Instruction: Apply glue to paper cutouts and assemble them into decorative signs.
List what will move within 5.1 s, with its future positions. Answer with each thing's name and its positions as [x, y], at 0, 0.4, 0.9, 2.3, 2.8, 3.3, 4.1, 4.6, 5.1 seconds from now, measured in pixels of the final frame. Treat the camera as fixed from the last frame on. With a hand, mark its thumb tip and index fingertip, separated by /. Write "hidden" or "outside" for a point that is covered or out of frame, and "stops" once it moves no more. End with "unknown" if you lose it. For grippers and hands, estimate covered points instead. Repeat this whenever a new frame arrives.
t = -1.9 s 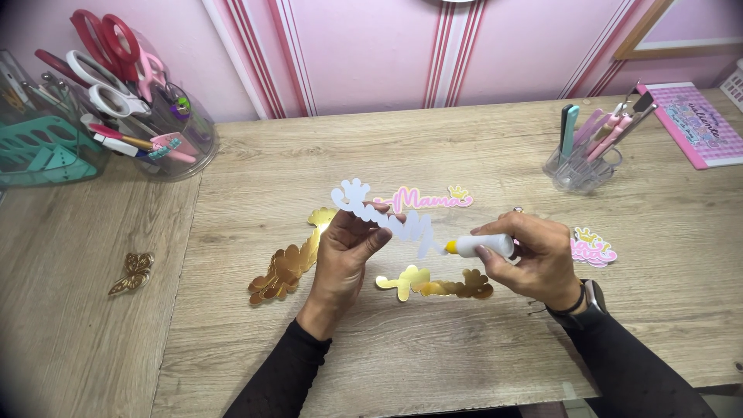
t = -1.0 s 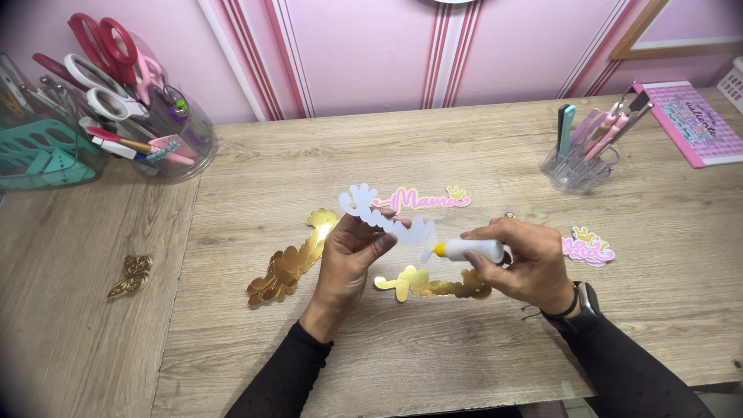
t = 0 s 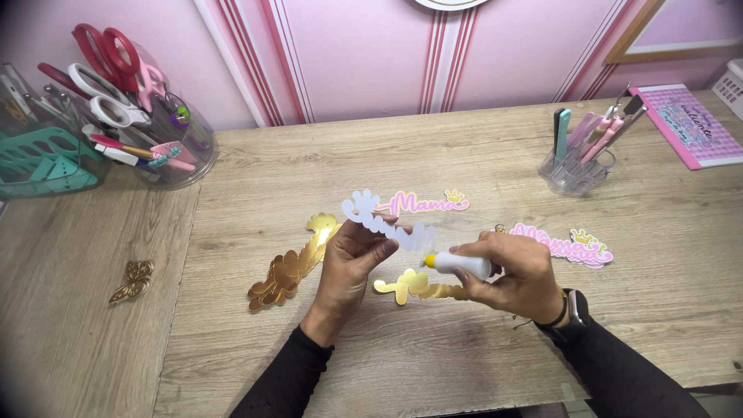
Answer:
white glue bottle with yellow tip: [460, 264] [469, 245] [461, 255] [451, 258] [447, 254] [443, 247] [442, 232] [432, 223] [427, 234]
pink Mama cutout with white back: [390, 230] [393, 232] [396, 235] [408, 244] [406, 242] [407, 246] [412, 251] stops
left hand: [400, 241]/[391, 216] [403, 243]/[397, 219] [407, 248]/[401, 223] [423, 259]/[417, 234] [423, 260]/[419, 237] [421, 261]/[417, 238] [424, 265]/[418, 240] [424, 264]/[418, 240] [417, 263]/[413, 239]
right hand: [454, 266]/[455, 257] [463, 247]/[465, 236] [454, 255]/[457, 245] [447, 259]/[447, 248] [439, 256]/[442, 245] [435, 252]/[435, 241] [441, 233]/[443, 225] [431, 226]/[434, 217] [419, 234]/[421, 225]

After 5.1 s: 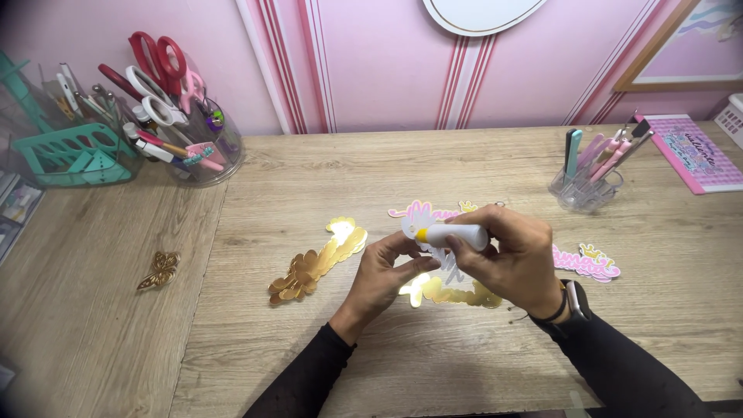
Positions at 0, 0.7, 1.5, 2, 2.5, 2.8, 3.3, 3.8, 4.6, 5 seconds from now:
white glue bottle with yellow tip: [453, 236] [443, 229] [572, 181] [612, 172] [588, 183] stops
pink Mama cutout with white back: [435, 253] [435, 249] [426, 240] [431, 243] [456, 257] [458, 257] [456, 230] [456, 314] [448, 314] [446, 313]
left hand: [439, 264]/[436, 242] [441, 262]/[435, 247] [433, 259]/[433, 234] [445, 266]/[440, 244] [439, 256]/[447, 247] [443, 257]/[448, 247] [439, 279]/[433, 265] [450, 383]/[419, 334] [447, 383]/[422, 340] [444, 382]/[421, 340]
right hand: [448, 233]/[450, 224] [434, 227]/[437, 218] [575, 184]/[591, 160] [605, 166]/[622, 167] [485, 267]/[496, 242] [452, 261]/[454, 253] [491, 242]/[499, 229] [484, 324]/[481, 310] [475, 322]/[471, 305] [471, 320]/[469, 304]

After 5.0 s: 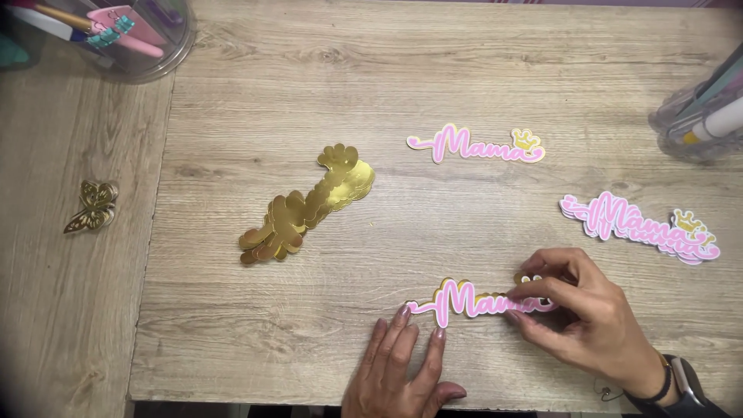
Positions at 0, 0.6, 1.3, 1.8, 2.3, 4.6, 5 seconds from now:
pink Mama cutout with white back: [479, 302] [478, 299] [480, 297] [485, 297] [483, 298] [482, 319] [476, 316]
left hand: [468, 396]/[441, 334] [469, 395]/[445, 323] [467, 394]/[443, 322] [470, 396]/[446, 323] [469, 393]/[443, 322] [551, 395]/[530, 327] [543, 379]/[525, 319]
right hand: [512, 315]/[512, 294] [509, 309]/[511, 294] [510, 310]/[511, 290] [550, 317]/[550, 268] [538, 329]/[538, 295] outside/[527, 417] [540, 375]/[547, 321]

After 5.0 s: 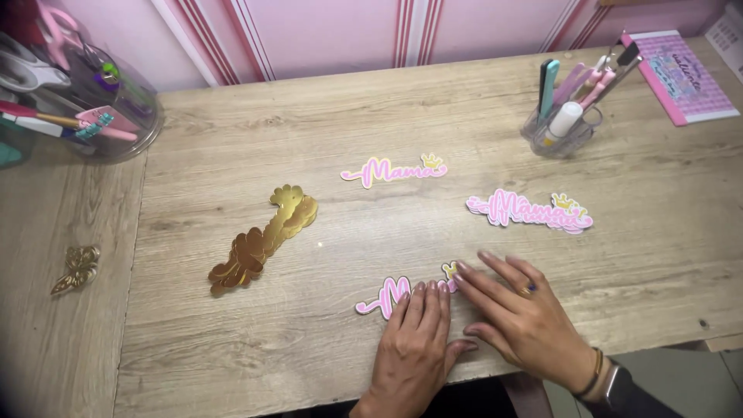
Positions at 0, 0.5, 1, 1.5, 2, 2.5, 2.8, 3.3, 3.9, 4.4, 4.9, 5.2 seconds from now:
pink Mama cutout with white back: [406, 293] [400, 290] [411, 288] [381, 299] [407, 295] [409, 302] [421, 286] [433, 137] [436, 154] [429, 149] [441, 141] [441, 122]
gold foil backing cutout: hidden hidden hidden hidden hidden [410, 299] [421, 280] [429, 133] [433, 151] [426, 147] [437, 139] [437, 121]
left hand: [471, 336]/[445, 287] [467, 340]/[443, 284] [427, 392]/[384, 305] [426, 386]/[385, 306] [379, 330]/[357, 297] [370, 319]/[358, 309] [376, 280]/[367, 254] [388, 88]/[362, 46] [408, 104]/[381, 41] [408, 113]/[381, 43] [421, 117]/[390, 47] [431, 118]/[400, 51]
right hand: [465, 332]/[458, 282] [460, 338]/[443, 270] [460, 342]/[443, 271] [421, 364]/[379, 289] [420, 305]/[405, 255] [417, 315]/[405, 281] [416, 286]/[402, 245] [421, 130]/[419, 83] [414, 127]/[407, 114] [418, 118]/[417, 110] [422, 113]/[435, 40] [429, 106]/[454, 28]

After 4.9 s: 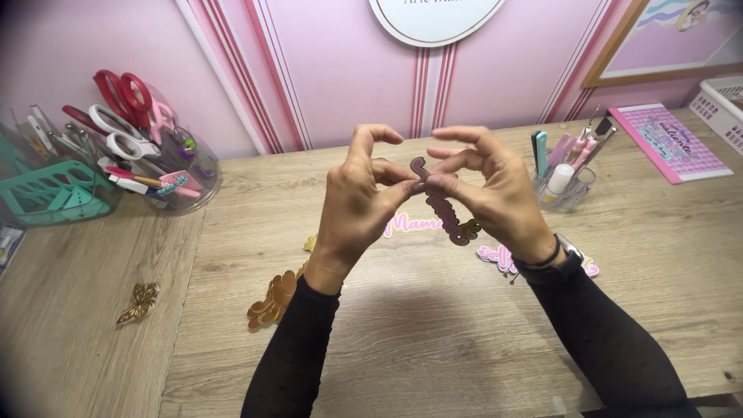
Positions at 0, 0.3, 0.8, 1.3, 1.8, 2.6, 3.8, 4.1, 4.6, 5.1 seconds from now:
pink Mama cutout with white back: [440, 203] [439, 190] [432, 184] [426, 185] [432, 177] [424, 168] [402, 153] [401, 153] [407, 159] [397, 154]
gold foil backing cutout: [440, 203] [439, 190] [432, 184] [426, 185] [432, 177] [424, 168] [402, 153] [401, 153] [407, 159] [397, 154]
left hand: [425, 186]/[401, 141] [432, 187]/[407, 143] [435, 194]/[403, 139] [436, 175]/[394, 139] [437, 180]/[402, 143] [435, 180]/[400, 139] [415, 164]/[371, 126] [414, 165]/[372, 126] [419, 170]/[378, 129] [410, 163]/[366, 125]
right hand: [425, 184]/[433, 135] [431, 179]/[446, 128] [439, 169]/[466, 108] [437, 172]/[461, 109] [439, 170]/[474, 100] [420, 196]/[441, 115] [414, 205]/[440, 118] [413, 205]/[442, 115] [425, 190]/[458, 110] [422, 207]/[455, 110]

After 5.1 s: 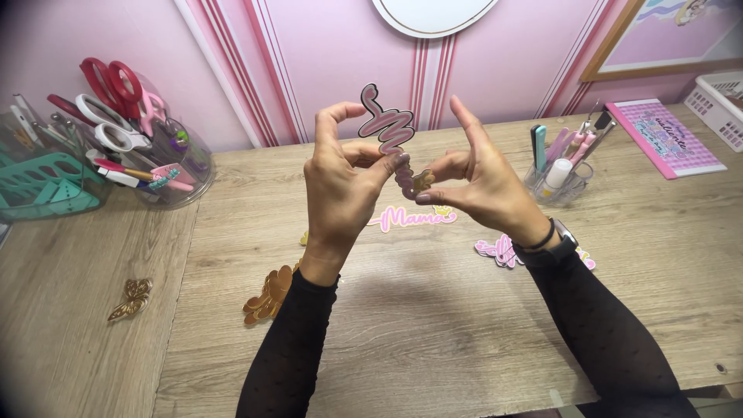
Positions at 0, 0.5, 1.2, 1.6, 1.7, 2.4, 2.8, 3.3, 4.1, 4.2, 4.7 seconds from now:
pink Mama cutout with white back: [395, 145] [393, 144] [393, 145] [393, 145] [390, 143] [415, 119] [426, 114] [418, 109] [448, 137] [437, 146] [432, 168]
gold foil backing cutout: [395, 145] [393, 144] [393, 145] [393, 145] [390, 143] [415, 119] [426, 114] [418, 109] [448, 137] [437, 146] [432, 168]
left hand: [407, 154]/[363, 115] [405, 152]/[361, 114] [404, 154]/[362, 114] [405, 154]/[361, 113] [404, 154]/[359, 113] [430, 189]/[390, 117] [435, 174]/[401, 122] [445, 183]/[417, 139] [452, 185]/[420, 144] [441, 170]/[401, 133] [441, 180]/[405, 146]
right hand: [420, 199]/[454, 100] [419, 192]/[441, 108] [418, 192]/[436, 112] [418, 196]/[434, 111] [422, 201]/[440, 109] [432, 168]/[463, 94] [425, 170]/[458, 96] [430, 165]/[465, 94] [434, 168]/[473, 90] [426, 176]/[462, 93] [434, 169]/[470, 88]

